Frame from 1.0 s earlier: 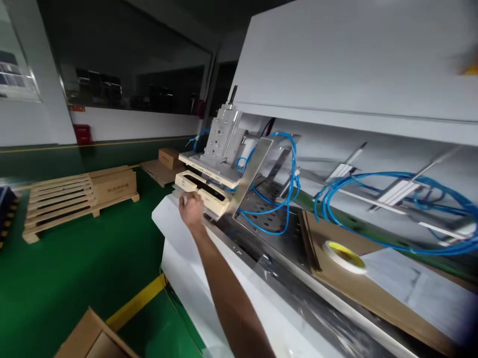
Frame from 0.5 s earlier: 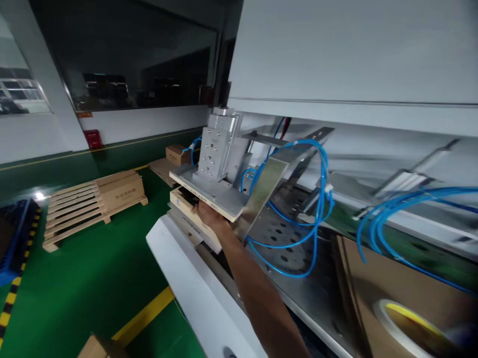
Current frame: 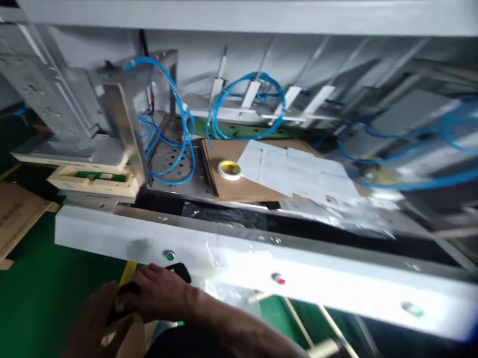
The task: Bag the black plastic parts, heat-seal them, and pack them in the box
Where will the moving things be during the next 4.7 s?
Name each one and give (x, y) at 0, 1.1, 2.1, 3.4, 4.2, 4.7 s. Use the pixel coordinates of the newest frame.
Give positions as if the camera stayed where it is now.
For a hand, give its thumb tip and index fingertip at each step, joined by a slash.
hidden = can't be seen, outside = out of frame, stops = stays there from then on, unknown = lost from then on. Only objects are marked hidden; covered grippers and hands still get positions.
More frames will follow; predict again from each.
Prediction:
black plastic part: (153, 283) (234, 245) (245, 254) (238, 253) (236, 253) (234, 255)
small clear plastic bag: (226, 259) (246, 262) (246, 270) (229, 259) (236, 255) (235, 256)
left hand: (125, 317)/(122, 287) (205, 250)/(209, 232) (218, 254)/(224, 240) (196, 251)/(199, 251) (223, 262)/(226, 242) (217, 258)/(220, 249)
right hand: (129, 306)/(123, 294) (236, 270)/(228, 258) (240, 277)/(234, 264) (243, 261)/(237, 259) (232, 241)/(230, 240) (234, 260)/(228, 249)

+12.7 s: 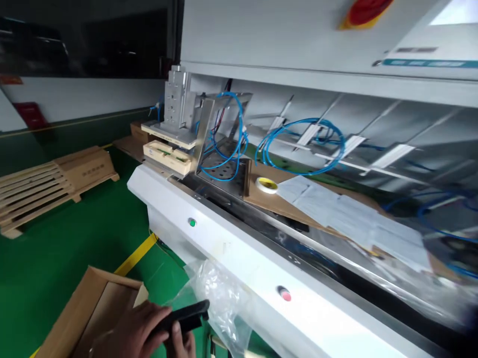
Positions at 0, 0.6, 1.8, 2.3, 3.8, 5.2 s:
black plastic part: (178, 319) (215, 269) (261, 279) (237, 221) hidden hidden
left hand: (158, 327)/(173, 312) (232, 217)/(233, 222) (242, 223)/(247, 222) (212, 224)/(216, 212) (153, 215)/(157, 208) (191, 254)/(196, 234)
right hand: (179, 317)/(171, 312) (222, 264)/(226, 257) (284, 274)/(279, 272) (253, 227)/(266, 219) unknown

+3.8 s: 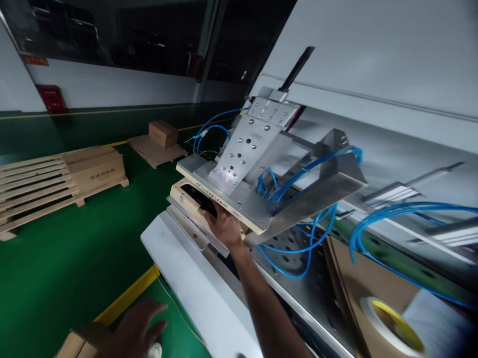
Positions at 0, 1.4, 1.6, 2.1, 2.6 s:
left hand: (159, 316)/(167, 303) outside outside outside outside

